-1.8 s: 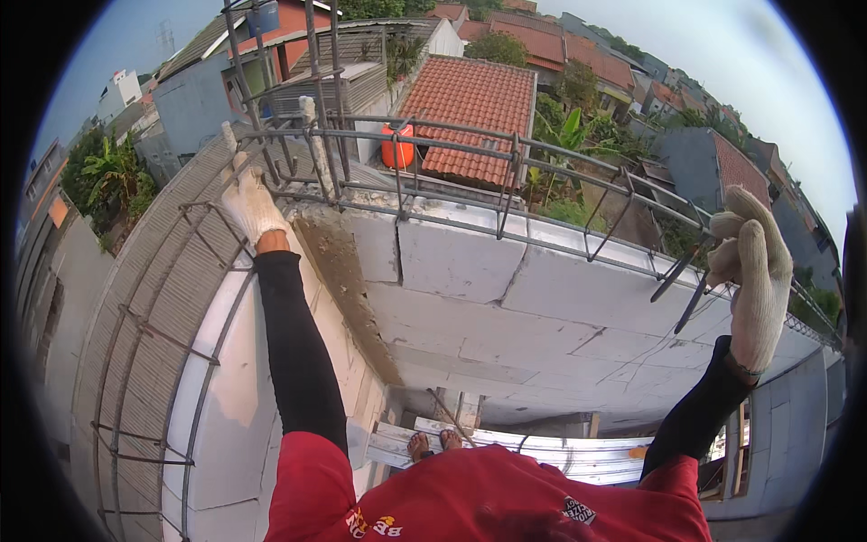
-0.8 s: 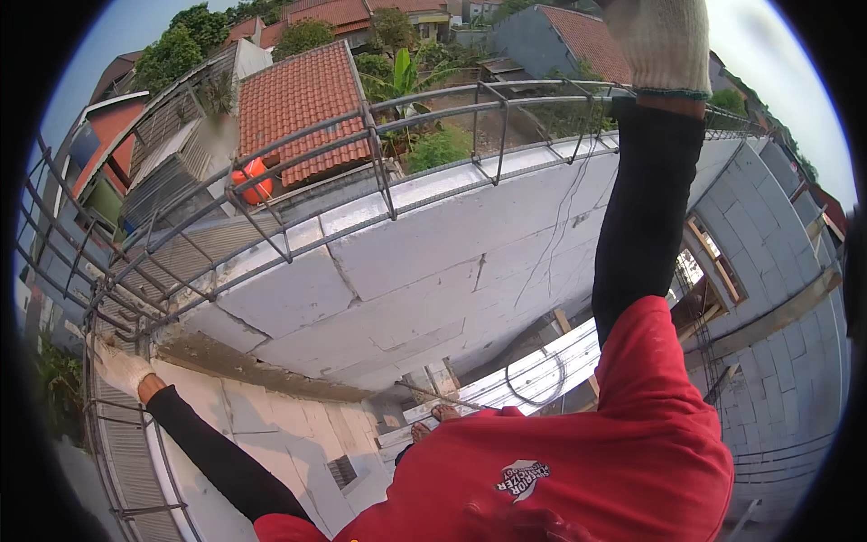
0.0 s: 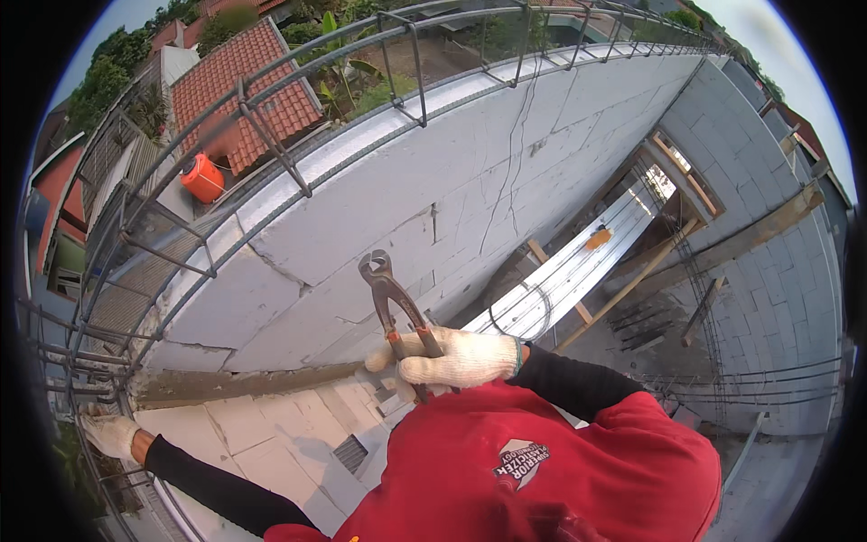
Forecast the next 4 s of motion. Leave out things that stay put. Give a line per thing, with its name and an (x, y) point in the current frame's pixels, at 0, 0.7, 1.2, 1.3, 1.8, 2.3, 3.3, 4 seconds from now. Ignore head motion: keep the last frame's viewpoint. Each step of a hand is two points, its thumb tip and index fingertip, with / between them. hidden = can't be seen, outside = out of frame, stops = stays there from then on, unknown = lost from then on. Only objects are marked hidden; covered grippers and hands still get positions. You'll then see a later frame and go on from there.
metal pincer pliers: (396, 309) hidden hidden hidden (44, 368) (45, 364) (64, 354) (62, 352)
left hand: (90, 395)/(81, 391) (81, 358)/(77, 348) (90, 342)/(88, 338) (90, 338)/(90, 335) (83, 355)/(86, 348) (86, 343)/(92, 338) (96, 339)/(100, 339) (100, 339)/(102, 330)

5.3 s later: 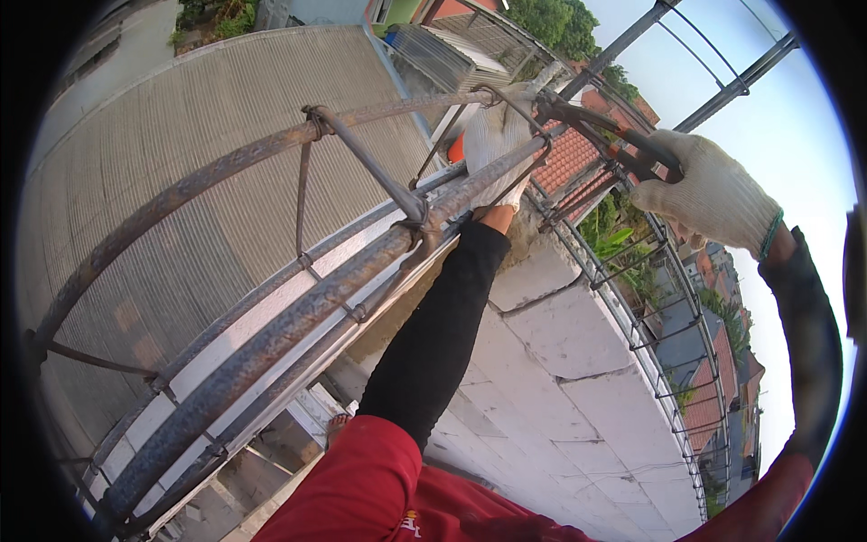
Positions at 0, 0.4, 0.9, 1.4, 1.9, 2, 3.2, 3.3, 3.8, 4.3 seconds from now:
metal pincer pliers: (607, 133) (616, 134) (617, 141) (615, 138) (618, 142) (618, 140) (606, 96) (579, 72) (590, 88) (756, 382)
right hand: (648, 194)/(651, 177) (672, 179)/(681, 135) (658, 186)/(666, 201) (670, 199)/(674, 163) (658, 200)/(672, 224) (654, 208)/(672, 223) (652, 133)/(633, 95) (655, 136)/(637, 98) (658, 150)/(651, 116) (717, 400)/(720, 369)

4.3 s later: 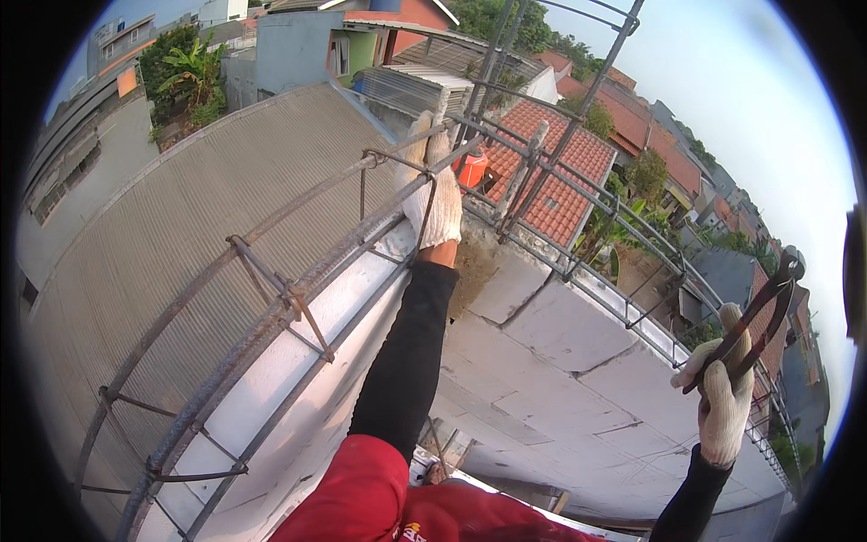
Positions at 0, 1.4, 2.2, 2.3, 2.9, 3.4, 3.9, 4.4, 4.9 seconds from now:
metal pincer pliers: (759, 318) (737, 391) stops
thin folded tie wire: hidden (720, 430) (728, 443) (726, 443) (776, 489) (603, 469) (528, 414) (399, 376) (370, 384)
left hand: (449, 152)/(435, 138) (344, 133)/(346, 113) (403, 115)/(360, 111) (399, 115)/(354, 113) (554, 401)/(554, 380) (586, 470)/(594, 450) (529, 425)/(530, 428) (431, 387)/(437, 379) (392, 380)/(397, 371)
right hand: (719, 351)/(719, 315) (795, 355)/(800, 346) (779, 384)/(773, 379) (778, 381)/(773, 376) unknown

